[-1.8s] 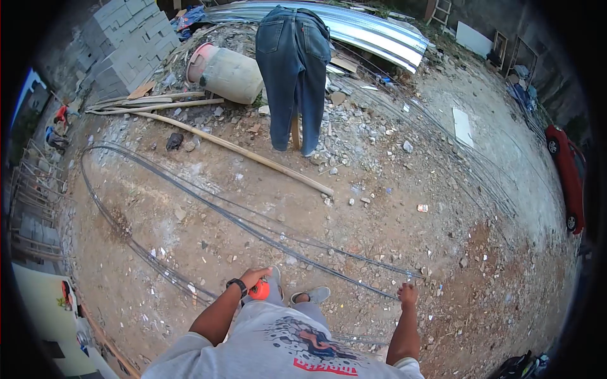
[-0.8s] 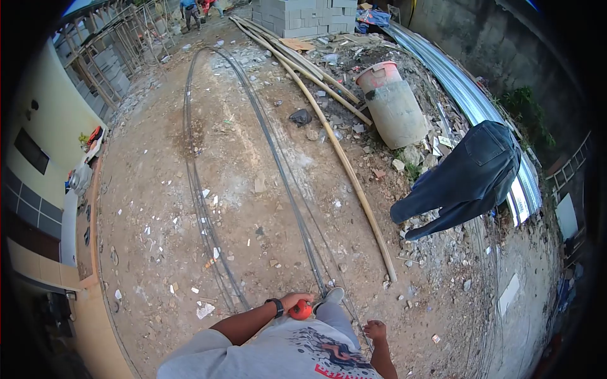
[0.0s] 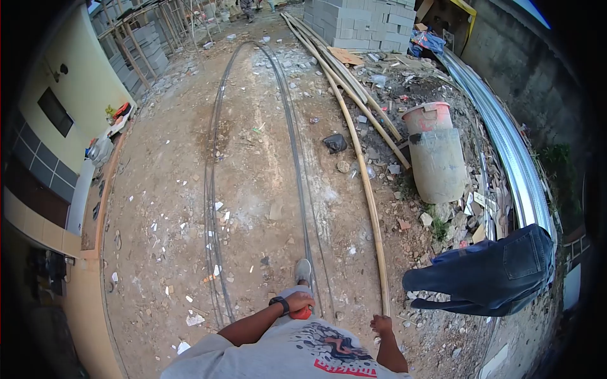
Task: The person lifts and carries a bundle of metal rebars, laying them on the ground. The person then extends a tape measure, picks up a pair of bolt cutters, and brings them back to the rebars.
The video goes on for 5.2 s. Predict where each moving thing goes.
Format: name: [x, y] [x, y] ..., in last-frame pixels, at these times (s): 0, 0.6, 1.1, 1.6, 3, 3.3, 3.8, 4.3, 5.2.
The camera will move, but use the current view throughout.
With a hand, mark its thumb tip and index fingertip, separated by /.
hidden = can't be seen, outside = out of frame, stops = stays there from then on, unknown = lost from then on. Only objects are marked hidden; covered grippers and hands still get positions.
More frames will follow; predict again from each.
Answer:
orange tape measure: [301, 312] [293, 196] [318, 117] [322, 68] [331, 31] [332, 27] [352, 32] [354, 27] [339, 25]
left hand: [313, 302]/[312, 304] [298, 183]/[302, 187] [320, 111]/[323, 115] [320, 65]/[327, 68] [332, 29]/[334, 32] [334, 26]/[336, 29] [354, 32]/[354, 34] [355, 27]/[356, 28] [340, 24]/[342, 26]
right hand: [374, 316]/[373, 318] [364, 222]/[365, 226] [380, 148]/[383, 152] [361, 117]/[363, 121] [354, 57]/[355, 61] [362, 46]/[361, 49] [369, 54]/[369, 56] [381, 34]/[381, 36] [359, 32]/[360, 35]

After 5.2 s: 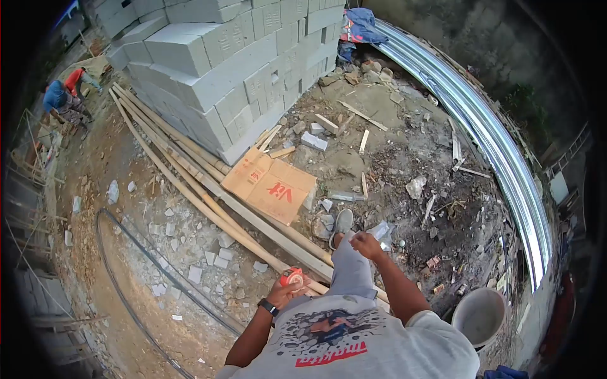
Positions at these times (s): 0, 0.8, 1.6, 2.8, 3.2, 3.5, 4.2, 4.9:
orange tape measure: [291, 279] [378, 129] [398, 55] [397, 86] [402, 104] [384, 157] [166, 264] [110, 290]
left hand: [299, 283]/[301, 273] [382, 125]/[379, 132] [398, 48]/[401, 60] [397, 78]/[397, 89] [390, 120]/[393, 124] [377, 168]/[372, 162] [155, 275]/[160, 263] [105, 288]/[109, 285]
right hand: [352, 241]/[355, 243] [430, 158]/[430, 167] [428, 101]/[429, 110] [382, 49]/[378, 48] [358, 60]/[355, 64] [309, 102]/[306, 97] [141, 194]/[146, 190] [107, 251]/[112, 248]

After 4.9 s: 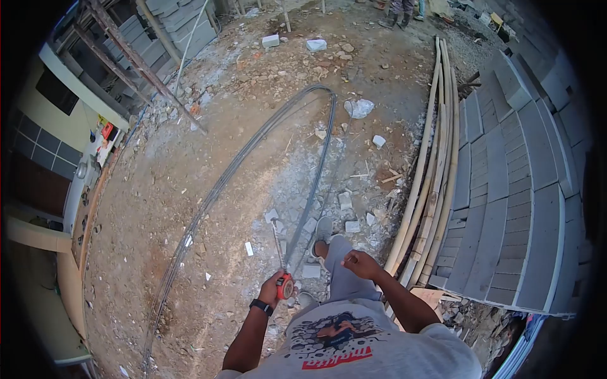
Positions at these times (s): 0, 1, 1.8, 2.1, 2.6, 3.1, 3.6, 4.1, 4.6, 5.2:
orange tape measure: [285, 286] [326, 53] [399, 24] [419, 16] [436, 7] [455, 18] [475, 31] [493, 46] [511, 59] [522, 64]
left hand: [281, 271]/[290, 276] [333, 54]/[331, 62] [404, 24]/[401, 27] [421, 21]/[418, 23] [435, 16]/[431, 17] [458, 19]/[457, 20] [477, 32]/[477, 34] [495, 47]/[495, 48] [512, 59]/[512, 61] [522, 64]/[523, 66]
right hand: [343, 265]/[347, 263] [344, 39]/[345, 47] [424, 11]/[424, 15] [430, 15]/[429, 17] [470, 18]/[468, 18] [465, 23]/[466, 26] [482, 47]/[481, 49] [499, 66]/[498, 66] [522, 78]/[522, 78] [529, 82]/[528, 83]

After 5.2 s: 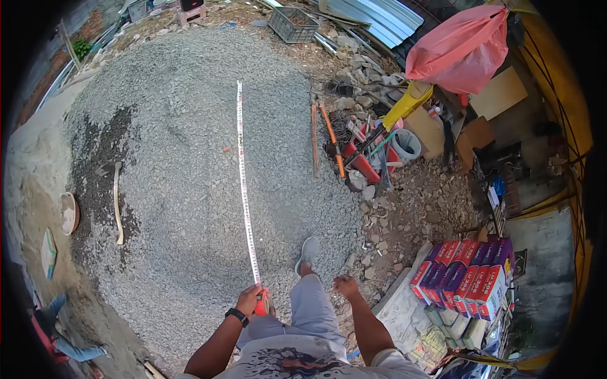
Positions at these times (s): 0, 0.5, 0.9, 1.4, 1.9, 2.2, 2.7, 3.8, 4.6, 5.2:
orange tape measure: [260, 303] [294, 230] [306, 223] [301, 250] [276, 283] [287, 292] [327, 282] outside outside outside
orange-handled bolt cutters: [322, 133] [322, 133] [324, 132] [333, 126] [347, 189] [349, 196] [352, 200] [324, 280] outside outside
left hand: [258, 285]/[266, 290] [295, 226]/[299, 231] [305, 216]/[310, 225] [289, 233]/[298, 240] [275, 267]/[276, 273] [284, 274]/[285, 279] [319, 264]/[325, 270] outside outside outside
right hand: [334, 278]/[333, 280] [315, 164]/[325, 167] [313, 148]/[319, 150] [336, 113]/[342, 115] [386, 202]/[391, 206] [399, 211]/[406, 213] [381, 214]/[389, 217] [359, 336]/[364, 334] outside outside

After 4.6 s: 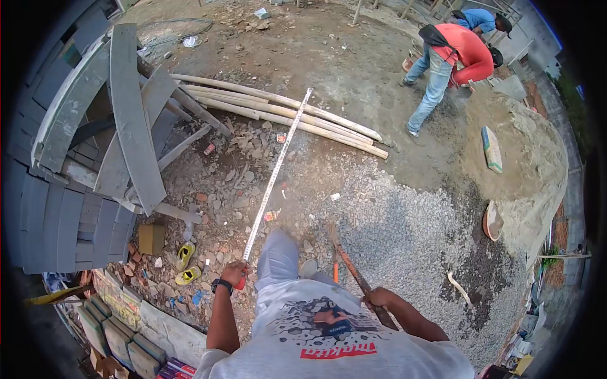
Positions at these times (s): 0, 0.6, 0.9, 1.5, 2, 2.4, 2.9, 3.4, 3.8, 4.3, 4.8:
orange tape measure: [240, 279] [235, 120] [238, 77] [219, 44] [191, 34] [175, 39] [146, 39] [134, 39] [128, 37] [120, 33] [130, 24]
orange-handled bolt cutters: [346, 265] [335, 104] [319, 54] [268, 25] [233, 8] [201, 2] [173, 3] [153, 8] [148, 11] [148, 5] [152, 4]
left hand: [245, 264]/[248, 269] [243, 111]/[242, 119] [244, 66]/[243, 74] [220, 40]/[222, 43] [189, 31]/[192, 33] [174, 38]/[176, 39] [146, 37]/[147, 39] [135, 38]/[136, 39] [129, 36]/[129, 37] [121, 32]/[122, 33] [132, 23]/[132, 24]
right hand: [362, 299]/[367, 306] [348, 123]/[356, 127] [334, 64]/[340, 68] [289, 24]/[294, 24] [246, 3]/[250, 4] outside outside [157, 4]/[159, 3] [151, 8]/[154, 8] [147, 7]/[150, 7] [154, 2]/[156, 2]

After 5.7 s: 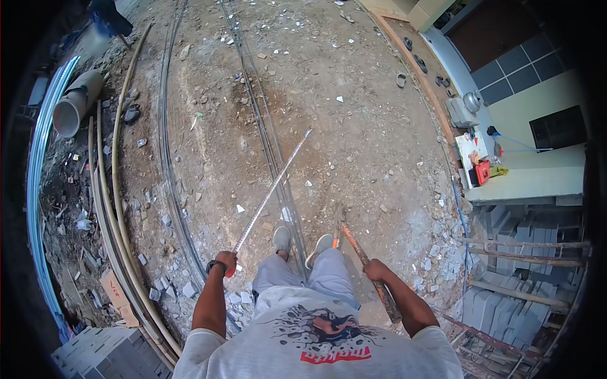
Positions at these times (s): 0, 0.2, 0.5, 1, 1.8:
orange tape measure: [230, 267] [246, 258] [304, 251] [366, 221] [382, 220]
orange-handled bolt cutters: [351, 243] [364, 211] [367, 193] [382, 178] [382, 178]
left hand: [237, 254]/[235, 260] [251, 242]/[249, 251] [309, 231]/[308, 242] [364, 203]/[358, 216] [331, 196]/[304, 198]
right hand: [364, 270]/[369, 273] [390, 239]/[393, 239] [424, 220]/[424, 216] [373, 199]/[365, 208] [384, 225]/[380, 210]

